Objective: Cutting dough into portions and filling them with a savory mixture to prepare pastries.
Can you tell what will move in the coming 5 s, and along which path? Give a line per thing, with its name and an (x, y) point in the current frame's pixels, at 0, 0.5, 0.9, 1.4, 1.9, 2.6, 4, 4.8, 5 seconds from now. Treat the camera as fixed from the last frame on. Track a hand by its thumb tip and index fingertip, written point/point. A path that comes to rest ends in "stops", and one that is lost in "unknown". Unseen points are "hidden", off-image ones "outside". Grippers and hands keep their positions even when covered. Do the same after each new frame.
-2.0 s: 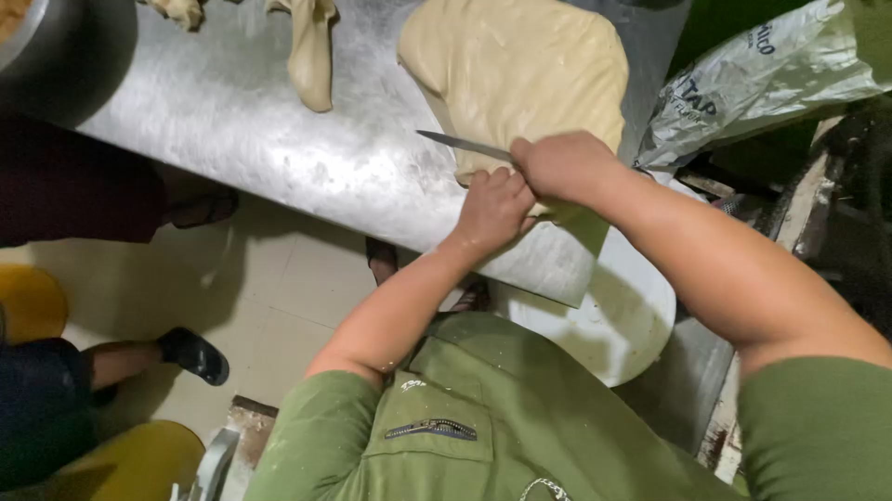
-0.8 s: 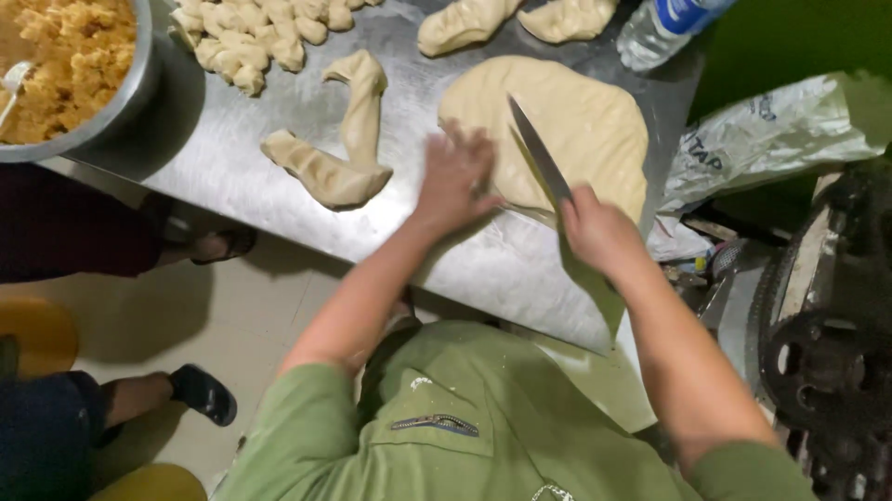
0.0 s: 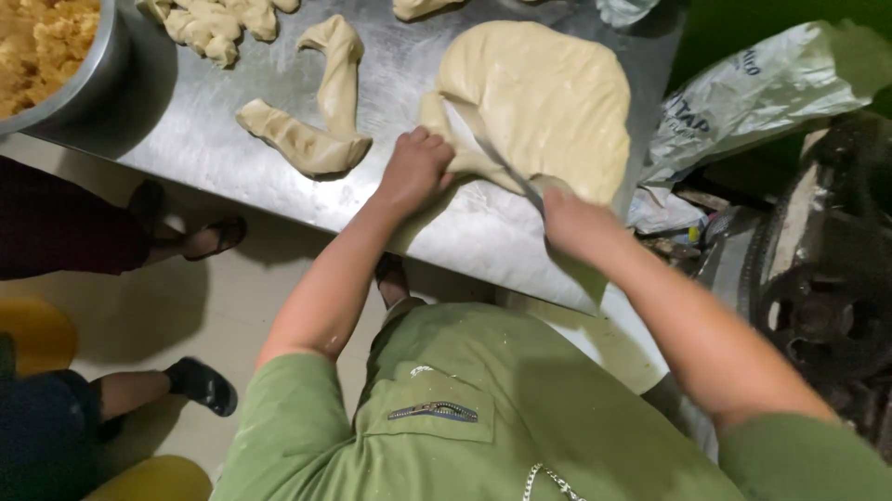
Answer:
steel kitchen knife: (516, 177) (556, 142) (554, 130) stops
tapered dough strip: (453, 146) (434, 159) (420, 166) (364, 152) (380, 188) (436, 250) (592, 253) (524, 231) (524, 231)
twisted dough strip: (337, 70) (337, 70) (337, 70) (337, 70) (337, 70) (337, 70) (337, 70) (337, 70) (305, 28)
left hand: (455, 175)/(445, 163) (410, 176)/(417, 183) (419, 183)/(413, 183) (384, 163)/(363, 147) (397, 186)/(390, 150) (437, 242)/(430, 205) (556, 277)/(578, 239) (306, 158)/(299, 109) (302, 159)/(295, 112)
right hand: (545, 206)/(551, 213) (572, 173)/(584, 158) (470, 196)/(469, 188) (389, 184)/(395, 168) (421, 193)/(425, 195) (465, 241)/(462, 243) (581, 340)/(584, 334) (375, 83)/(408, 58) (308, 50)/(317, 9)

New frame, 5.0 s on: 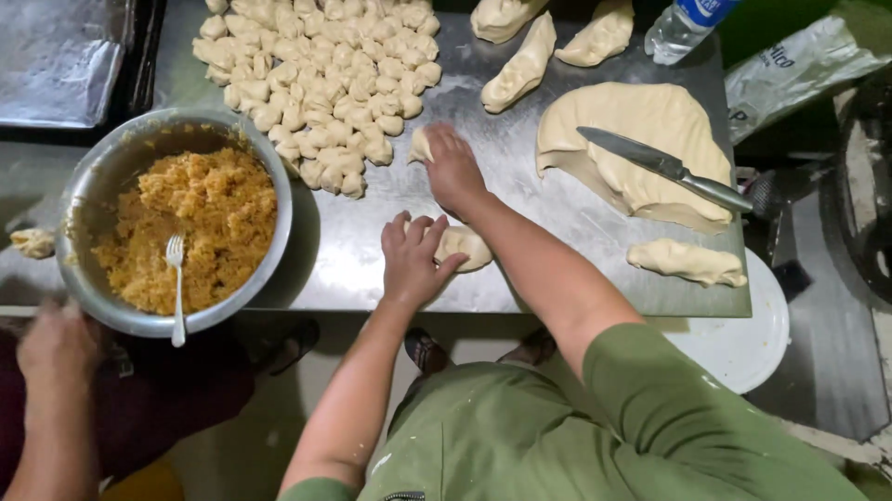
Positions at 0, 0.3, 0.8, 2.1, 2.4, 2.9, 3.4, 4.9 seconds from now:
thick dough strip: (453, 248) (457, 244) (465, 248) (418, 216) (444, 244) (426, 252) (357, 283) (382, 268)
twisted dough strip: (425, 147) (568, 142) (594, 226) stops
small dough piece: hidden hidden hidden hidden hidden (488, 222) hidden (470, 130)
left hand: (465, 258)/(445, 220) (458, 254)/(439, 223) (461, 273)/(447, 242) (408, 243)/(380, 204) (405, 289)/(381, 254) (511, 229)/(493, 219) (409, 198)/(404, 210) (432, 191)/(427, 199)
right hand: (423, 163)/(426, 128) (595, 119)/(594, 88) (523, 261)/(520, 233) (413, 203)/(430, 167) (521, 247)/(503, 198) (502, 227)/(483, 210) (481, 290)/(471, 294) (431, 177)/(430, 190)

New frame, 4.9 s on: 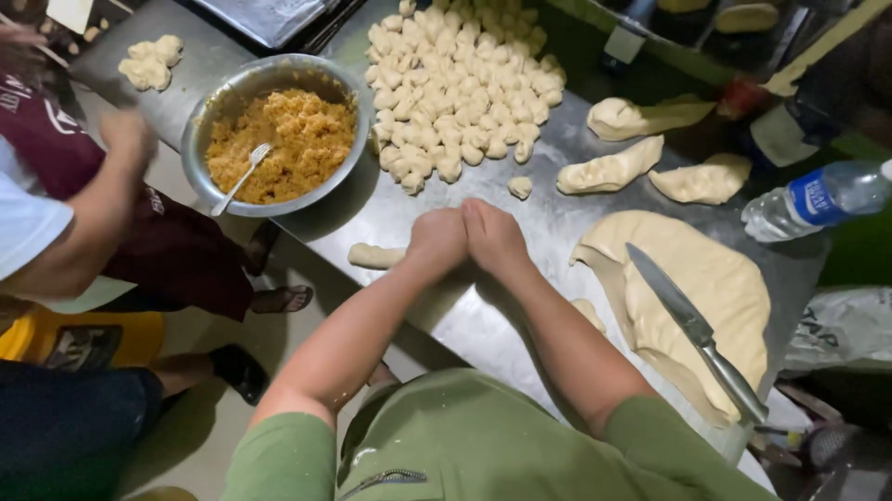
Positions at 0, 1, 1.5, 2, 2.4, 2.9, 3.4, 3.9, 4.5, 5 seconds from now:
thick dough strip: (390, 257) (366, 237) (386, 235) (384, 246) (371, 239) (360, 236) (375, 244) (396, 252) (398, 239) (398, 214)
small dough piece: (520, 186) (483, 166) (491, 166) stops
left hand: (467, 221)/(462, 227) (370, 235)/(374, 206) (393, 223)/(397, 213) (407, 240)/(398, 221) (369, 219)/(353, 192) (367, 247)/(358, 194) (373, 245)/(366, 198) (426, 271)/(410, 212) (422, 219)/(415, 224) (407, 215)/(419, 163)
right hand: (464, 204)/(461, 217) (473, 173)/(480, 174) (404, 245)/(412, 224) (407, 254)/(412, 240) (373, 281)/(385, 287) (362, 320)/(367, 320) (407, 280)/(409, 271) (426, 250)/(426, 246) (402, 214)/(414, 233) (409, 204)/(414, 202)

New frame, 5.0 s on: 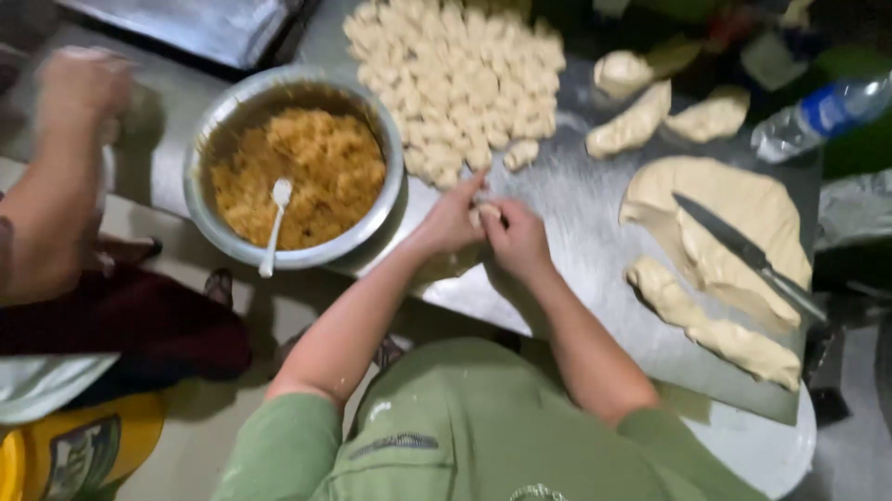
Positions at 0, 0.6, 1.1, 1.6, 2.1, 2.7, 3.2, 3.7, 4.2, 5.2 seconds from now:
thick dough strip: (474, 225) (443, 258) (485, 235) (429, 254) (428, 266) (439, 245) (433, 265) (463, 252) (382, 273) (404, 270)
left hand: (489, 225)/(485, 167) (468, 215)/(442, 213) (507, 250)/(497, 237) (480, 238)/(443, 200) (474, 230)/(461, 232) (441, 260)/(432, 198) (460, 248)/(448, 254) (469, 261)/(455, 215) (419, 277)/(411, 262) (441, 259)/(393, 267)
right hand: (482, 212)/(483, 208) (534, 307)/(531, 300) (507, 218)/(496, 212) (493, 211)/(489, 165) (462, 228)/(462, 212) (445, 244)/(446, 215) (462, 257)/(465, 271) (468, 251)/(462, 231) (432, 388)/(453, 373) (462, 320)/(471, 321)

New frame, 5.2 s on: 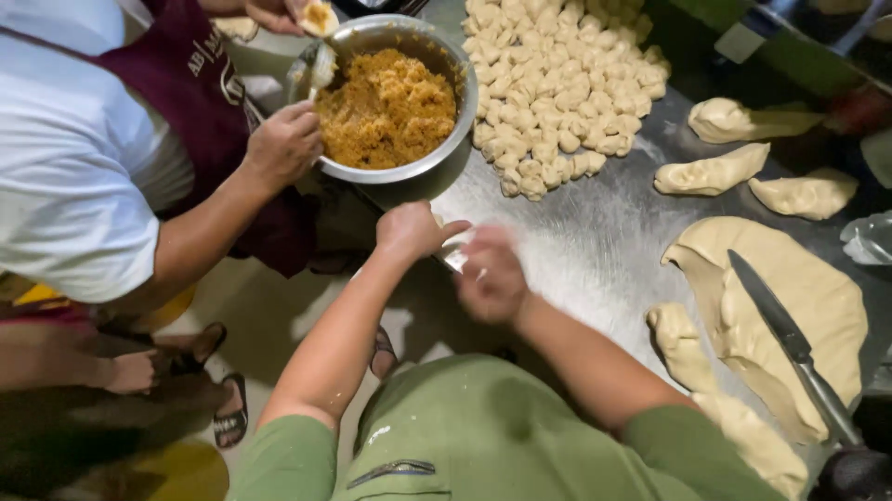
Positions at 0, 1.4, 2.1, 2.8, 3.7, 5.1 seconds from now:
thick dough strip: (429, 225) (464, 241) (447, 257) (463, 218) hidden hidden
twisted dough strip: (683, 348) (683, 348) (683, 348) (683, 348) (690, 359) (563, 288)
left hand: (465, 226)/(421, 221) (459, 223)/(456, 232) (431, 242)/(432, 252) (361, 281)/(368, 257) (660, 349)/(684, 324) (566, 280)/(575, 245)
right hand: (459, 277)/(467, 281) (488, 225)/(476, 220) (444, 224)/(433, 243) (445, 216)/(480, 191) (671, 396)/(713, 378) (566, 276)/(596, 263)

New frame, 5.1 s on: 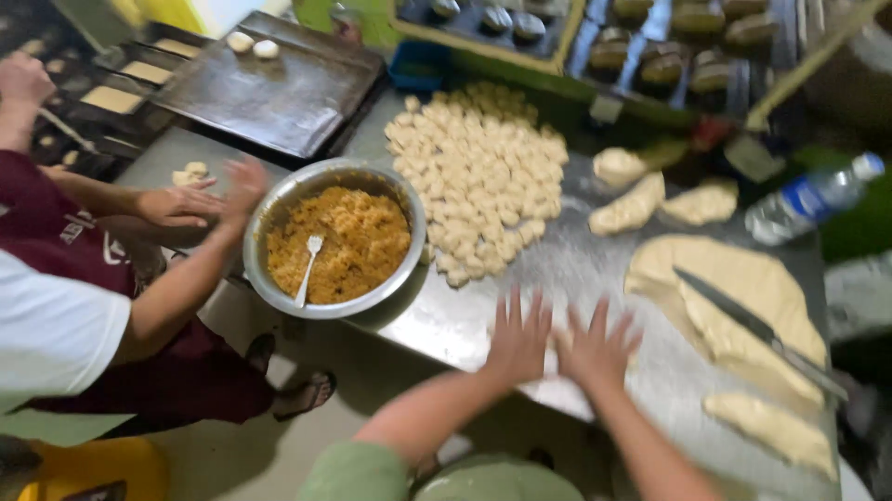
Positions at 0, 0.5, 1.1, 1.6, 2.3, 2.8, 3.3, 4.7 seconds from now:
twisted dough strip: (555, 348) (559, 370) (515, 364) (506, 347) (488, 317) (521, 316) (475, 351) (465, 369)
left hand: (556, 340)/(551, 306) (526, 398)/(521, 377) (578, 321)/(571, 345) (553, 325)/(540, 266) (507, 289)/(502, 293) (536, 321)/(521, 311) (513, 322)/(471, 304) (509, 338)/(498, 343)
right hand: (552, 334)/(572, 311) (613, 395)/(629, 363) (582, 326)/(588, 337) (563, 276)/(562, 280) (536, 361)/(536, 367) (549, 302)/(532, 299) (534, 308)/(534, 281) (505, 316)/(499, 332)

